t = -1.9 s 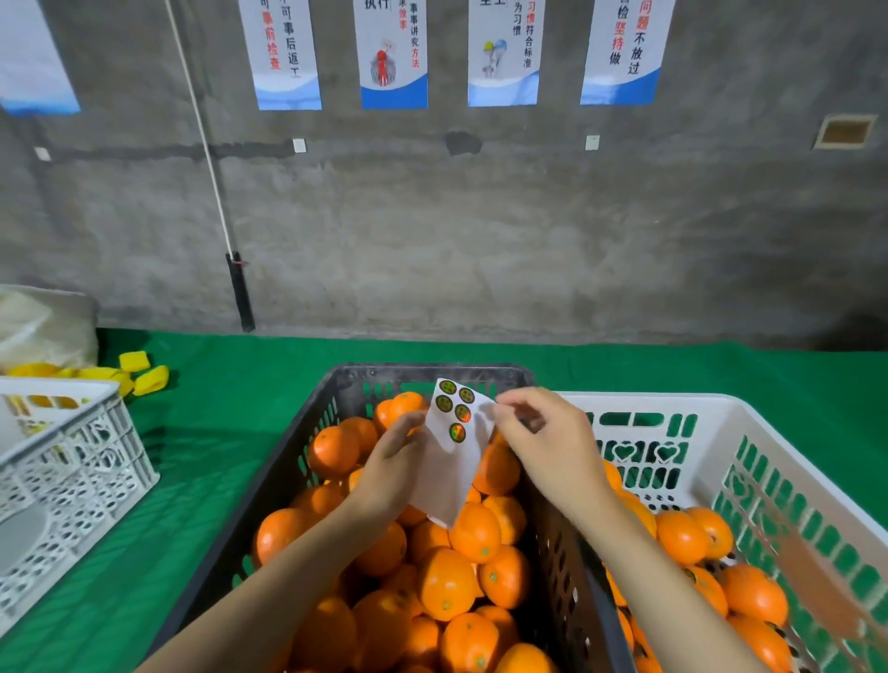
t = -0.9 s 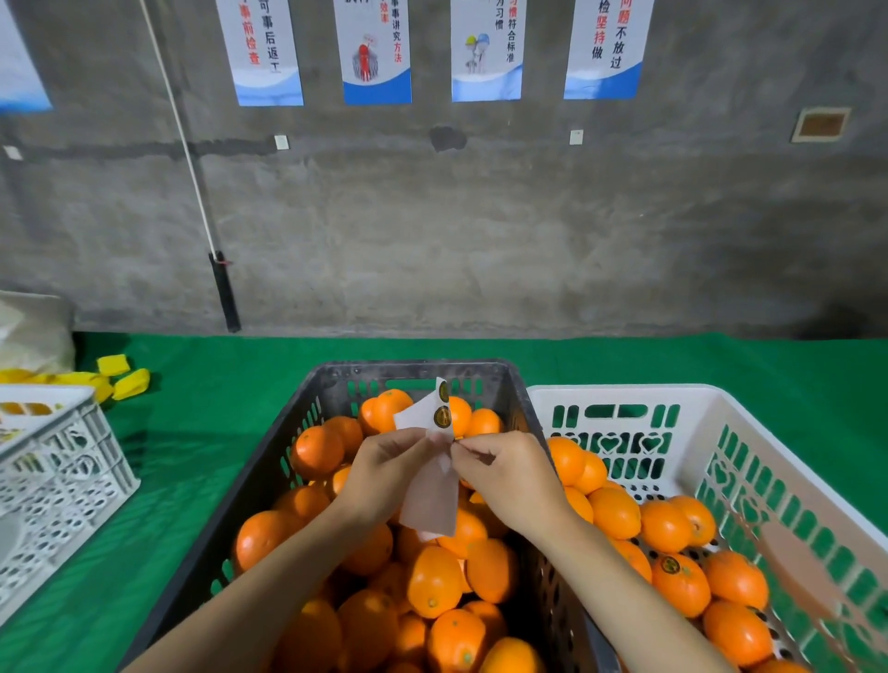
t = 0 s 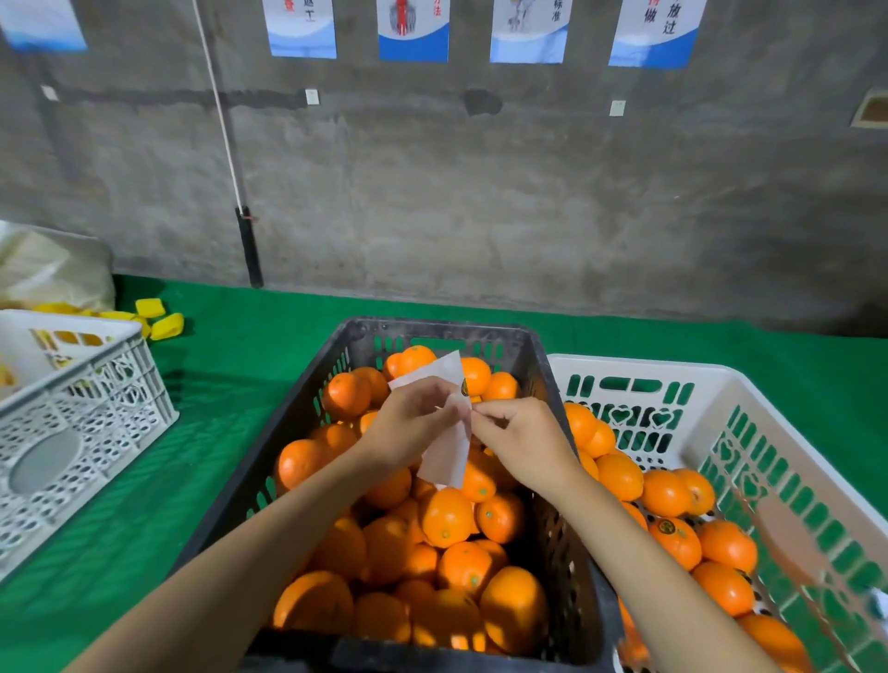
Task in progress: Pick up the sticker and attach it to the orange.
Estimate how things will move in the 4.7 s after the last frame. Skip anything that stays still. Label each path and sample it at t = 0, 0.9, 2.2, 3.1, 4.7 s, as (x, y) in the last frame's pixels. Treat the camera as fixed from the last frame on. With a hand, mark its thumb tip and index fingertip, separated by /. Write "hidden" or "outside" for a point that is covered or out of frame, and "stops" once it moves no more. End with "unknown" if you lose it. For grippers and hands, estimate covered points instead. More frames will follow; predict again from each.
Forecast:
white sticker backing sheet: (441, 420) (337, 405) (356, 417) (331, 396) (386, 449)
round shiny sticker: hidden (317, 363) (342, 368) (331, 358) hidden
round shiny sticker: hidden (334, 366) (356, 374) hidden hidden
round shiny sticker: hidden (328, 346) (353, 355) hidden hidden
round shiny sticker: hidden (313, 342) (340, 348) (324, 335) hidden
orange: hidden hidden (346, 537) (492, 397) hidden
left hand: (466, 400)/(470, 412) (322, 383)/(315, 409) (344, 390)/(340, 409) (339, 385)/(330, 408) unknown
right hand: (469, 415)/(489, 448) (352, 495)/(373, 499) (374, 582)/(350, 530) (469, 419)/(499, 391) (418, 414)/(424, 387)

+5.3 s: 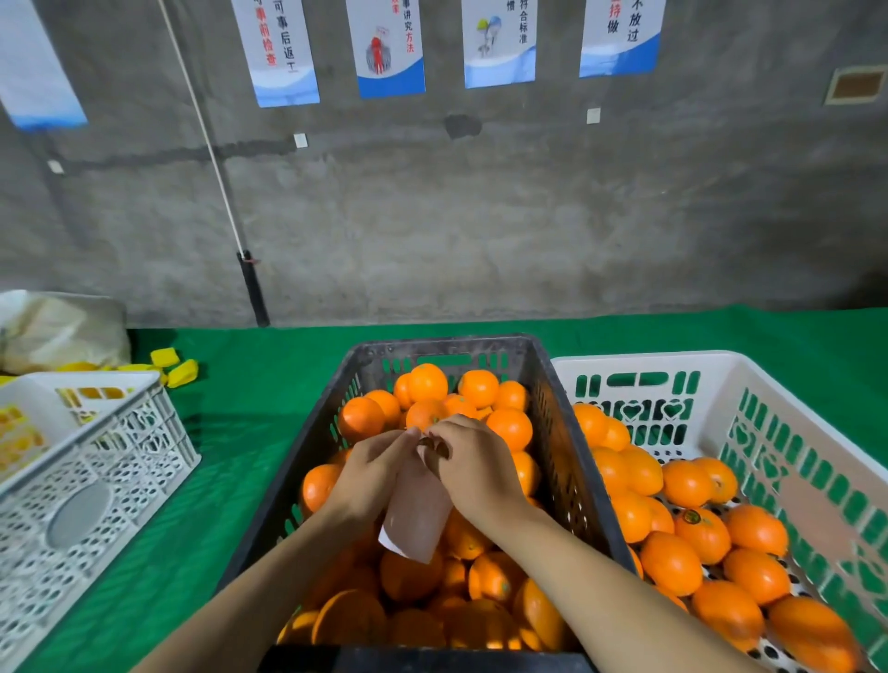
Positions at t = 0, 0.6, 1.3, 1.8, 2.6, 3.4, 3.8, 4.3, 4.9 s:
white sticker backing sheet: (416, 500) (419, 404) (389, 406) (404, 413) (402, 402) (381, 390) (383, 430) (394, 463) (408, 481)
round shiny sticker: hidden hidden (365, 496) (372, 494) (383, 493) hidden hidden hidden hidden
round shiny sticker: hidden (395, 398) (375, 389) (385, 395) (379, 402) (361, 407) (358, 414) (382, 423) (414, 439)
round shiny sticker: hidden (382, 384) (361, 374) (372, 379) (366, 386) (348, 398) (344, 402) (381, 408) (416, 417)
round shiny sticker: hidden (364, 396) (347, 391) (357, 395) (350, 401) (334, 414) (330, 419) (362, 415) (394, 413)
orange: hidden hidden (364, 497) (364, 497) (364, 497) (404, 466) (537, 360) (620, 425) hidden
right hand: (419, 440)/(424, 439) (412, 432)/(410, 432) (370, 496)/(362, 486) (368, 490)/(374, 486) (383, 488)/(390, 477) (373, 485)/(380, 453) (541, 344)/(545, 330) (628, 407)/(626, 411) (519, 387)/(510, 390)

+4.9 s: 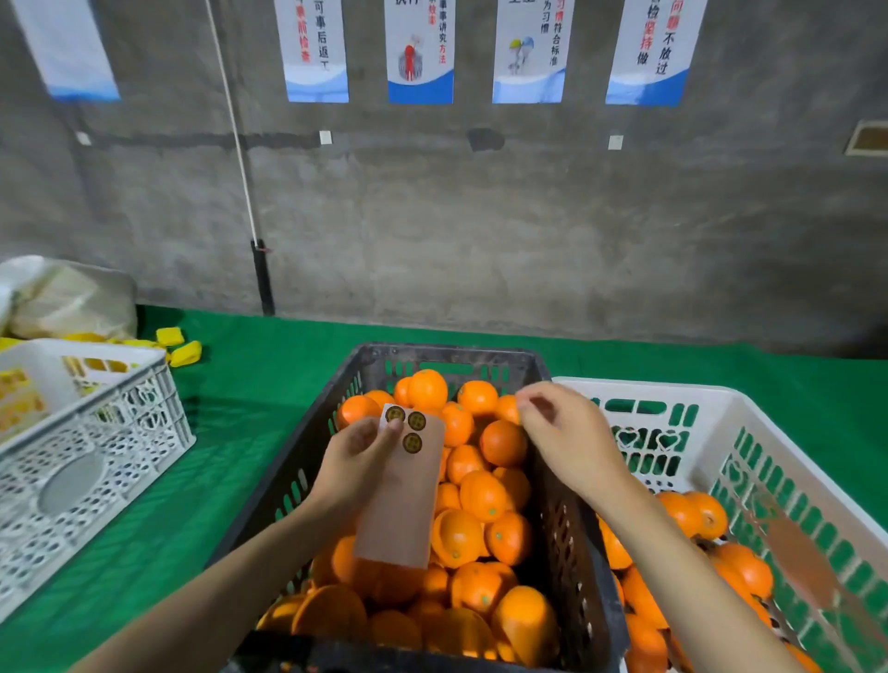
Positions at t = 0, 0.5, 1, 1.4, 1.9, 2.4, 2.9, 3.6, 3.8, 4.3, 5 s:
white sticker backing sheet: (402, 483) (411, 483) (414, 485) (387, 439) (399, 453) (417, 450) (410, 459) (413, 458) (411, 460) (414, 460) (404, 424)
round shiny sticker: (412, 443) (415, 443) (410, 450) (365, 506) (351, 559) (351, 559) (354, 557) (353, 558) (367, 543) (405, 502) (468, 435)
round shiny sticker: (416, 420) (414, 419) (401, 426) (350, 409) (361, 412) (372, 415) (371, 413) (374, 412) (372, 413) (376, 413) (370, 421)
round shiny sticker: (395, 415) (394, 419) (380, 433) (335, 421) (346, 422) (358, 427) (357, 426) (360, 426) (358, 427) (360, 425) (377, 445)
orange: hidden hidden hidden (309, 568) (309, 568) (309, 568) (309, 568) (309, 568) (309, 568) (320, 568) (481, 422)
left hand: (400, 420)/(408, 427) (397, 421)/(410, 429) (403, 422)/(413, 444) (353, 404)/(355, 434) (364, 406)/(373, 431) (378, 412)/(385, 431) (377, 410)/(385, 430) (374, 410)/(376, 413) (376, 408)/(382, 421) (378, 410)/(379, 415) (377, 420)/(389, 432)
right hand: (521, 402)/(511, 404) (411, 445)/(418, 426) (414, 442)/(412, 431) (376, 500)/(378, 506) (352, 547)/(354, 550) (347, 552)/(370, 520) (346, 544)/(362, 525) (357, 527)/(361, 522) (341, 548)/(358, 520) (338, 559)/(361, 519) (455, 441)/(477, 391)

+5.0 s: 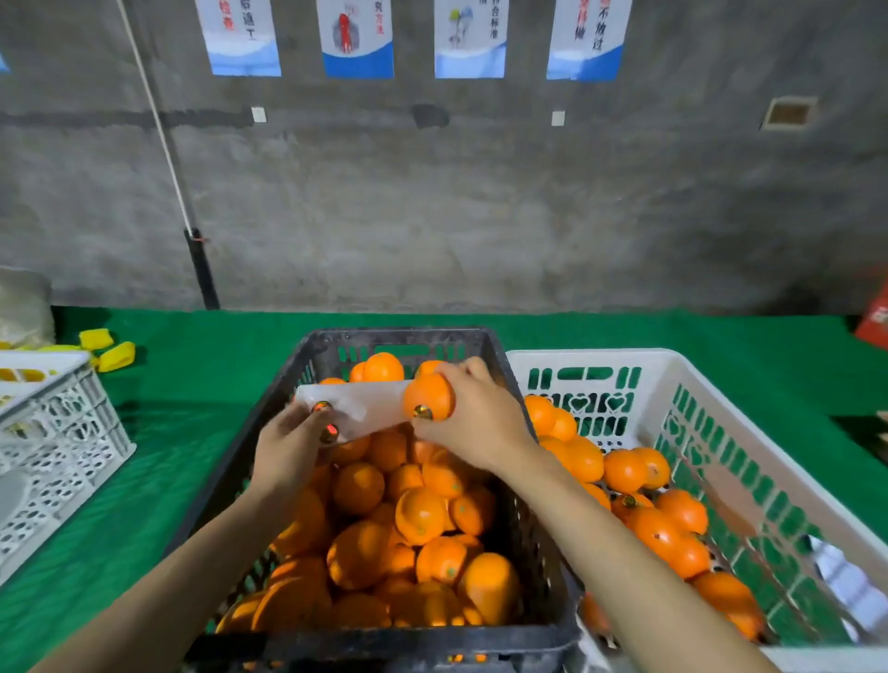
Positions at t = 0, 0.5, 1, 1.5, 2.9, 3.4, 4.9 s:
white sticker backing sheet: (358, 409) (381, 428) (419, 440) (369, 442) (393, 442) (388, 450) (403, 459)
round shiny sticker: (422, 413) (508, 448) (591, 481) stops
round shiny sticker: (322, 409) (352, 425) (396, 426) (402, 440) (412, 511) (414, 584) (434, 601)
round shiny sticker: (330, 433) (357, 447) (392, 451) (401, 461) hidden hidden hidden
orange: (429, 398) (560, 432) (587, 480) stops
left hand: (329, 408)/(342, 419) (355, 421)/(362, 428) (393, 425)/(405, 443) (400, 435)/(417, 451) (371, 451)/(373, 455) (364, 449)/(360, 465) (379, 444)/(375, 415)
right hand: (411, 422)/(430, 371) (562, 437)/(564, 433) (444, 404)/(435, 387) (414, 436)/(411, 437) (418, 512)/(433, 512) (411, 578)/(416, 583) (442, 591)/(422, 571)

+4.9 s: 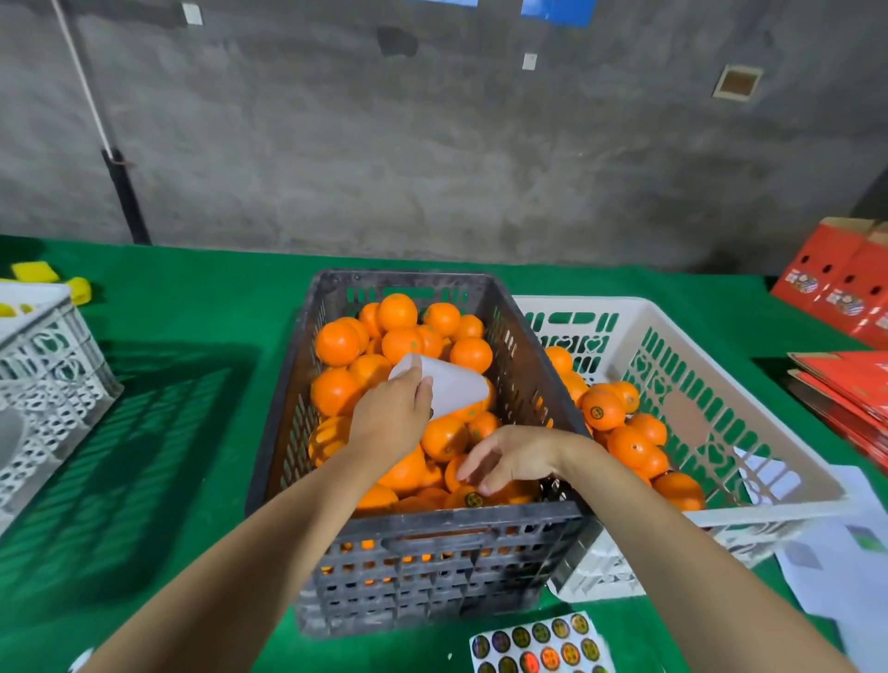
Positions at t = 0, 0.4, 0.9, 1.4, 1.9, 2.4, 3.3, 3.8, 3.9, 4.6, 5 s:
white sticker backing sheet: (441, 386) (442, 390) (445, 389) (445, 391) (437, 377) (445, 386) (429, 382) (435, 389) (435, 389) (422, 355) (407, 359)
round shiny sticker: (473, 498) (471, 499) (474, 497) (473, 498) (534, 359) hidden hidden hidden hidden hidden hidden
round shiny sticker: hidden hidden hidden hidden hidden (429, 411) hidden hidden hidden (444, 460) (372, 486)
orange: (468, 501) (468, 501) (468, 501) (469, 498) (538, 349) (558, 359) stops
left hand: (422, 373)/(411, 349) (422, 375)/(411, 356) (424, 375)/(416, 353) (427, 378)/(415, 351) (419, 366)/(407, 342) (422, 370)/(407, 364) (452, 377)/(447, 380) (446, 381)/(456, 390) (445, 380)/(454, 391) (409, 353)/(407, 382) (374, 350)/(384, 357)
right hand: (481, 489)/(459, 477) (474, 493)/(456, 478) (471, 489)/(451, 483) (475, 515)/(456, 475) (531, 370)/(550, 322) (544, 370)/(556, 347) (465, 409)/(457, 396) (462, 410)/(450, 400) (460, 413)/(449, 405) (448, 454)/(441, 460) (374, 476)/(359, 479)

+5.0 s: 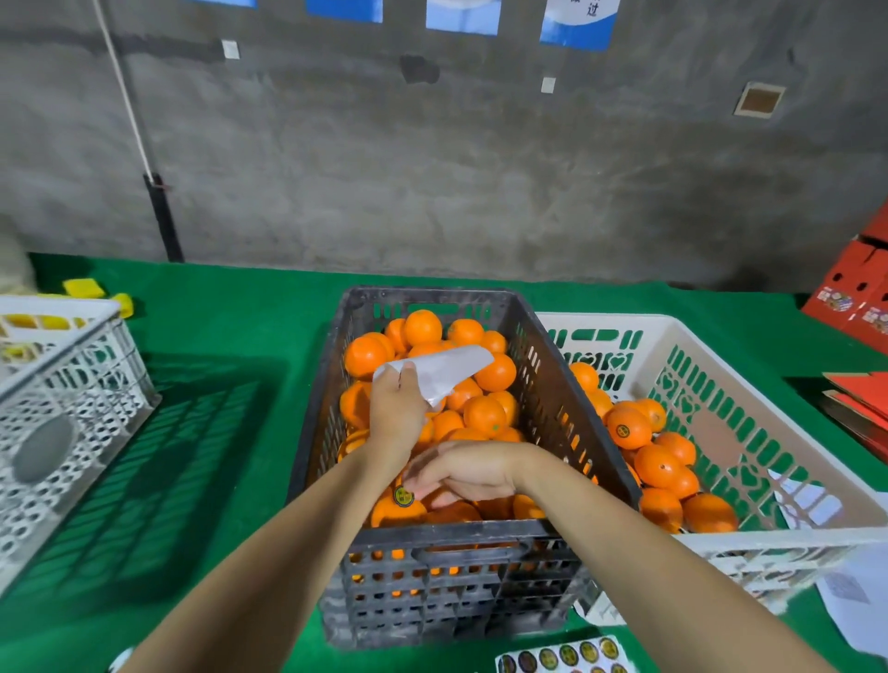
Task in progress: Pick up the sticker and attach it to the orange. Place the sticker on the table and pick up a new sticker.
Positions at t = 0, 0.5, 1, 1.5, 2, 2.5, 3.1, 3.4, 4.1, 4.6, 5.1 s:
white sticker backing sheet: (437, 372) (443, 376) (448, 380) (415, 352) (439, 361) (442, 379) (624, 356) (669, 391) outside outside outside
round shiny sticker: (404, 495) (405, 507) (426, 470) (444, 439) hidden hidden hidden hidden hidden hidden hidden
orange: (398, 512) (398, 512) (394, 510) (450, 455) (480, 411) (549, 378) (641, 448) hidden hidden hidden hidden
left hand: (405, 363)/(414, 369) (411, 365)/(403, 365) (415, 366)/(400, 365) (386, 351)/(401, 378) (427, 360)/(426, 384) (431, 375)/(415, 366) (608, 319)/(589, 340) (661, 356)/(661, 380) outside outside/(882, 639) outside/(860, 617)
right hand: (406, 486)/(391, 488) (402, 497)/(407, 476) (388, 506)/(388, 488) (441, 413)/(445, 439) (468, 386)/(477, 395) (541, 349)/(548, 359) (630, 443)/(626, 455) (713, 343)/(659, 369) outside outside outside

